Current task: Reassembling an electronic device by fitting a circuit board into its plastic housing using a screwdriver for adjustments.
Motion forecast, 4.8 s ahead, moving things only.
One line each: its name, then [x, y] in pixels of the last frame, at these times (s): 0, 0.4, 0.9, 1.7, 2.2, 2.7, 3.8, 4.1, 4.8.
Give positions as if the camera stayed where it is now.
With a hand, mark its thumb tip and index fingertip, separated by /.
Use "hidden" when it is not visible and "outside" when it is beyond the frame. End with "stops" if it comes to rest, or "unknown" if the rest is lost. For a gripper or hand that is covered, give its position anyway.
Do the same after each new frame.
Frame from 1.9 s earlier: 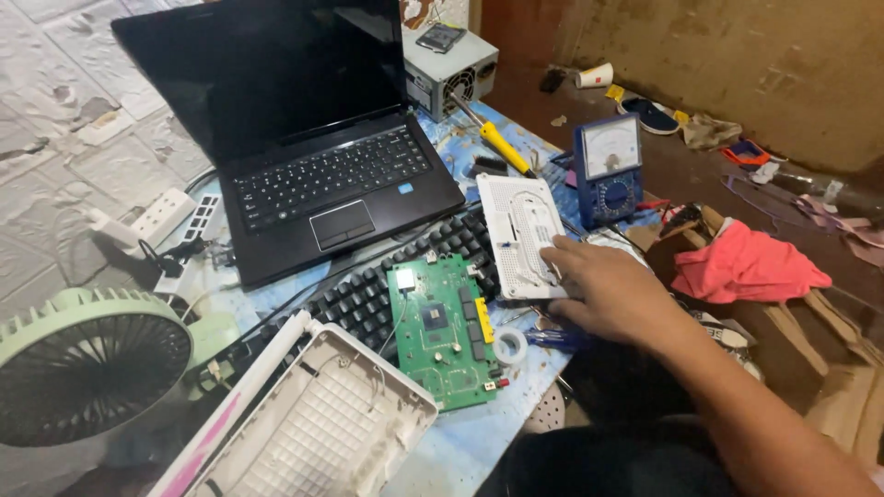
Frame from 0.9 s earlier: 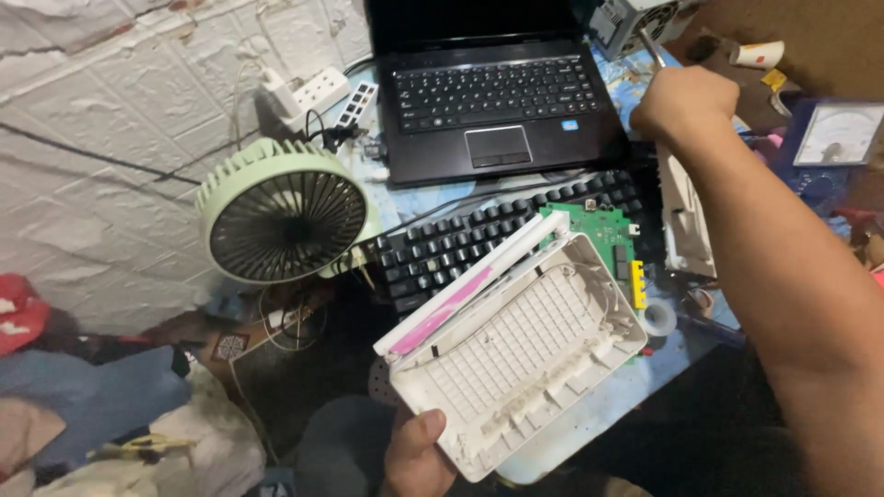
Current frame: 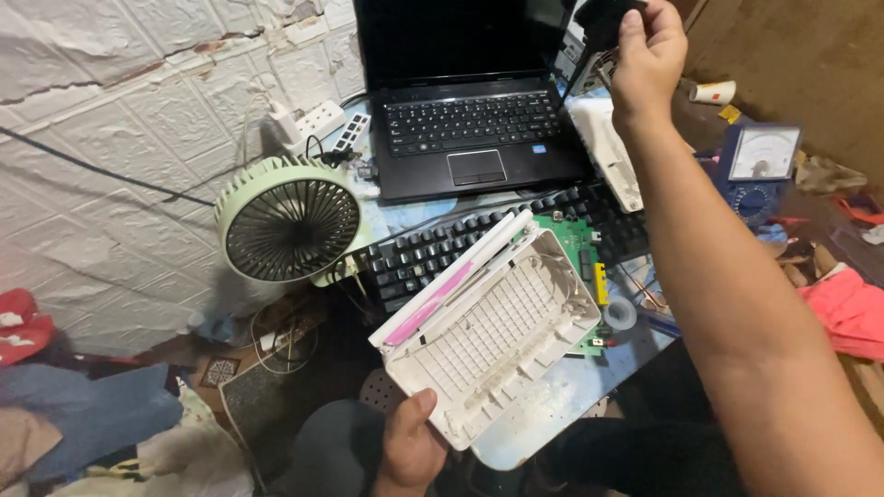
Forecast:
white router housing with antennas: [490, 331] [481, 341] [493, 349] [503, 388] [507, 384] [504, 391] [557, 388] [563, 383] [543, 376]
black long-handled brush: [597, 30] [693, 115] [574, 341] [603, 356] [598, 381] [599, 398] [531, 470] [513, 484] [513, 487]
left hand: [423, 394]/[436, 333] [409, 390]/[434, 336] [436, 397]/[442, 337] [455, 446]/[452, 381] [462, 450]/[461, 380] [447, 457]/[449, 387] [496, 463]/[501, 390] [470, 467]/[483, 391] [475, 491]/[459, 401]
right hand: [635, 13]/[629, 12] [723, 88]/[713, 67] [628, 362]/[590, 328] [632, 389]/[606, 333] [661, 387]/[605, 370] [668, 376]/[619, 373] [598, 478]/[545, 458] outside/[530, 459] outside/[528, 454]

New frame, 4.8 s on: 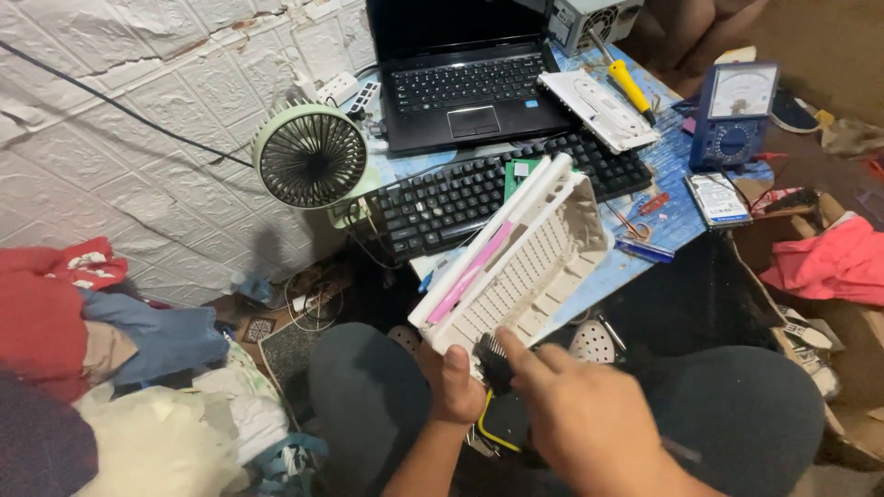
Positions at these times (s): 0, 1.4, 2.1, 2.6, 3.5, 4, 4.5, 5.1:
white router housing with antennas: [517, 265] [528, 276] [519, 267] [527, 277] [577, 286] [566, 278] [554, 255] [520, 248]
black long-handled brush: [495, 362] [517, 376] [529, 340] [559, 304] [487, 295] [497, 306] [486, 300] [440, 307]
left hand: [458, 351]/[449, 290] [472, 377]/[459, 312] [454, 344]/[446, 291] [455, 337]/[458, 286] [455, 323]/[465, 301] [453, 321]/[463, 290] [458, 321]/[462, 289] [433, 315]/[426, 280]
right hand: [528, 394]/[508, 336] [561, 396]/[530, 350] [569, 358]/[538, 344] [594, 314]/[554, 312] [528, 315]/[504, 292] [515, 329]/[508, 293] [506, 326]/[493, 294] [461, 328]/[452, 295]

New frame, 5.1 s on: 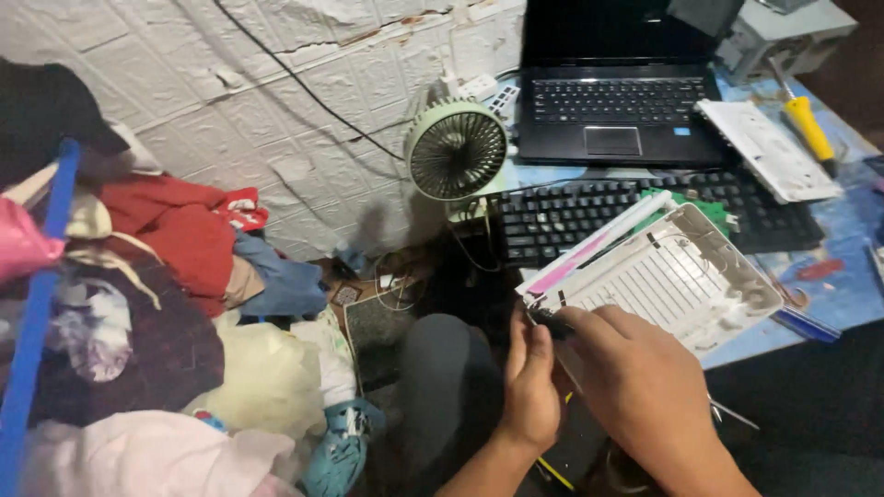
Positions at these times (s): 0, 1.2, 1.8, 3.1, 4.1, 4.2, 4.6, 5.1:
white router housing with antennas: [652, 283] [641, 305] [633, 346] [609, 366] [594, 362] [588, 358] [595, 356] [600, 338]
black long-handled brush: [552, 323] [589, 325] [677, 272] [652, 299] [662, 296] [655, 346] [658, 308] [655, 309]
left hand: [542, 330]/[538, 293] [549, 345]/[545, 298] [558, 358]/[545, 313] [536, 359]/[523, 317] [543, 378]/[510, 321] [541, 374]/[509, 317] [558, 381]/[520, 319] [562, 378]/[523, 318]
right hand: [571, 350]/[568, 315] [632, 332]/[603, 325] [710, 278]/[685, 270] [697, 320]/[665, 300] [689, 327]/[683, 304] [691, 355]/[673, 333] [680, 336]/[695, 334] [678, 328]/[703, 335]

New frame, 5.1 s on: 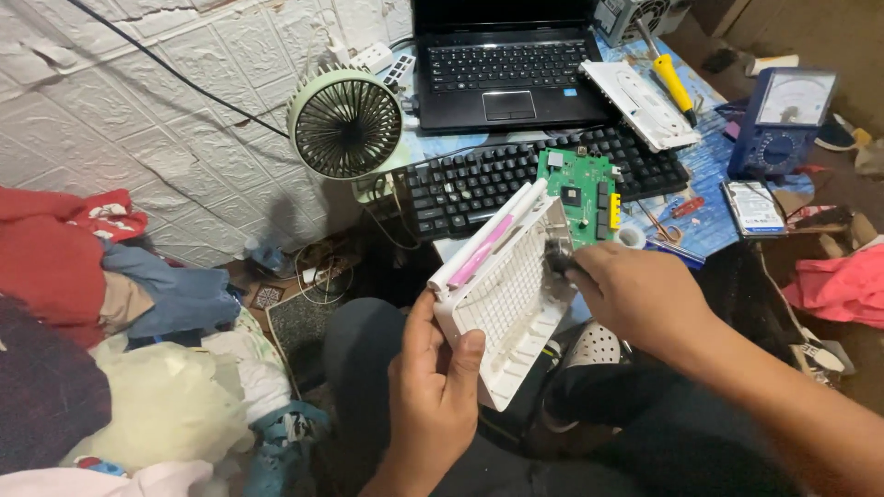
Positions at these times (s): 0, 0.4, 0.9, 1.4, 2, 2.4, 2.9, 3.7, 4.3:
white router housing with antennas: [507, 297] [515, 292] [529, 296] [533, 289] [528, 273] [519, 268] [537, 279] [573, 279] [559, 281]
black long-handled brush: [559, 262] [569, 235] [586, 278] [582, 276] [528, 330] [485, 371] [488, 362] [516, 377] [494, 381]
left hand: [475, 342]/[435, 290] [481, 347]/[446, 293] [495, 359]/[465, 308] [497, 366]/[465, 313] [480, 357]/[452, 303] [452, 369]/[427, 316] [447, 377]/[422, 329] [484, 382]/[465, 339] [479, 385]/[456, 346]
right hand: [580, 276]/[601, 279] [587, 256]/[608, 261] [630, 282]/[620, 288] [599, 283]/[625, 282] [552, 358]/[542, 353] [518, 374]/[488, 348] [518, 398]/[491, 354] [504, 395]/[525, 391] [497, 390]/[507, 386]

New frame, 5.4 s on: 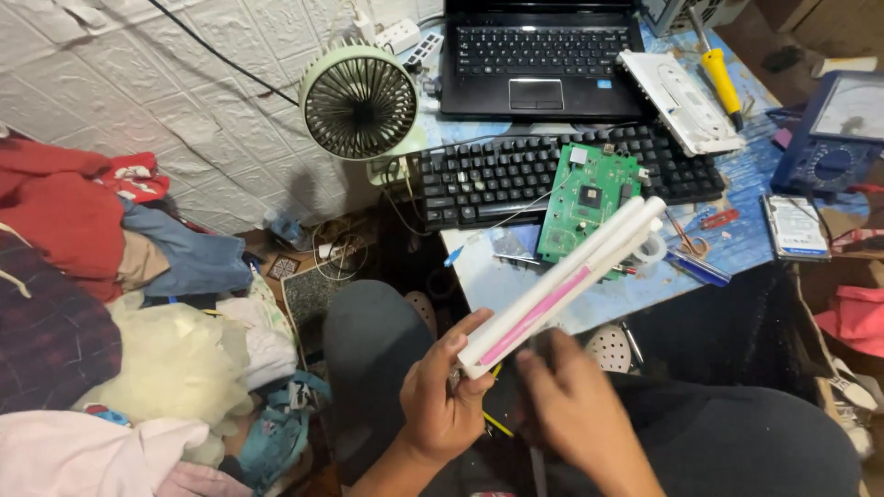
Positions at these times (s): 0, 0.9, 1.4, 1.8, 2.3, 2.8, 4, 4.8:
white router housing with antennas: [564, 287] [578, 282] [569, 268] [571, 267] [566, 270] [593, 301] [597, 299] [609, 298]
black long-handled brush: [536, 348] [554, 328] [545, 322] [537, 334] [574, 302] hidden [608, 322] [635, 310]
left hand: [479, 374]/[462, 338] [486, 360]/[469, 323] [487, 353]/[469, 309] [487, 348]/[469, 306] [484, 354]/[465, 309] [489, 358]/[476, 319] [530, 364]/[509, 323] [551, 365]/[529, 321]
right hand: [531, 348]/[542, 367] [552, 369]/[537, 338] [545, 340]/[534, 321] [546, 341]/[536, 318] [557, 325]/[544, 310] [570, 379]/[556, 346] [601, 340]/[615, 341] [626, 322]/[642, 336]

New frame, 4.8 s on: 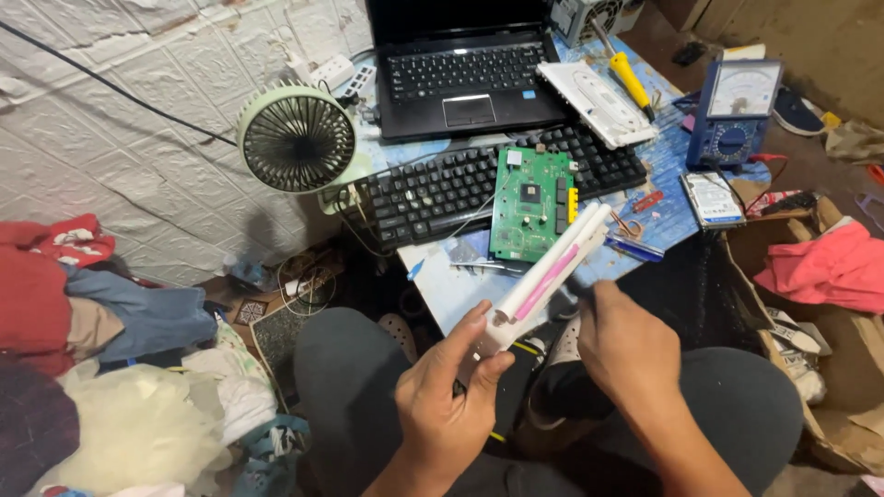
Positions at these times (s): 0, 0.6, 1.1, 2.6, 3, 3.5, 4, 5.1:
white router housing with antennas: [544, 283] [515, 362] [506, 376] [474, 290] [504, 288] [505, 273] [457, 344] [477, 336]
black long-handled brush: [579, 291] [613, 334] [591, 368] [630, 110] [598, 78] stops
green circuit board: [533, 204] [533, 204] [533, 204] [533, 204] [533, 204] [533, 204] [533, 204] [558, 185]
left hand: [504, 354]/[477, 316] [515, 489]/[511, 446] outside/[492, 453] [384, 296]/[394, 271] [404, 271]/[416, 258] [397, 256]/[401, 242] [365, 338]/[370, 328] [399, 323]/[395, 309]
right hand: [576, 304]/[593, 315] [600, 353]/[594, 341] [564, 390]/[577, 370] [643, 137]/[647, 115] [630, 100]/[613, 78] [614, 214]/[597, 185] [549, 334]/[538, 301] [594, 174]/[600, 149]

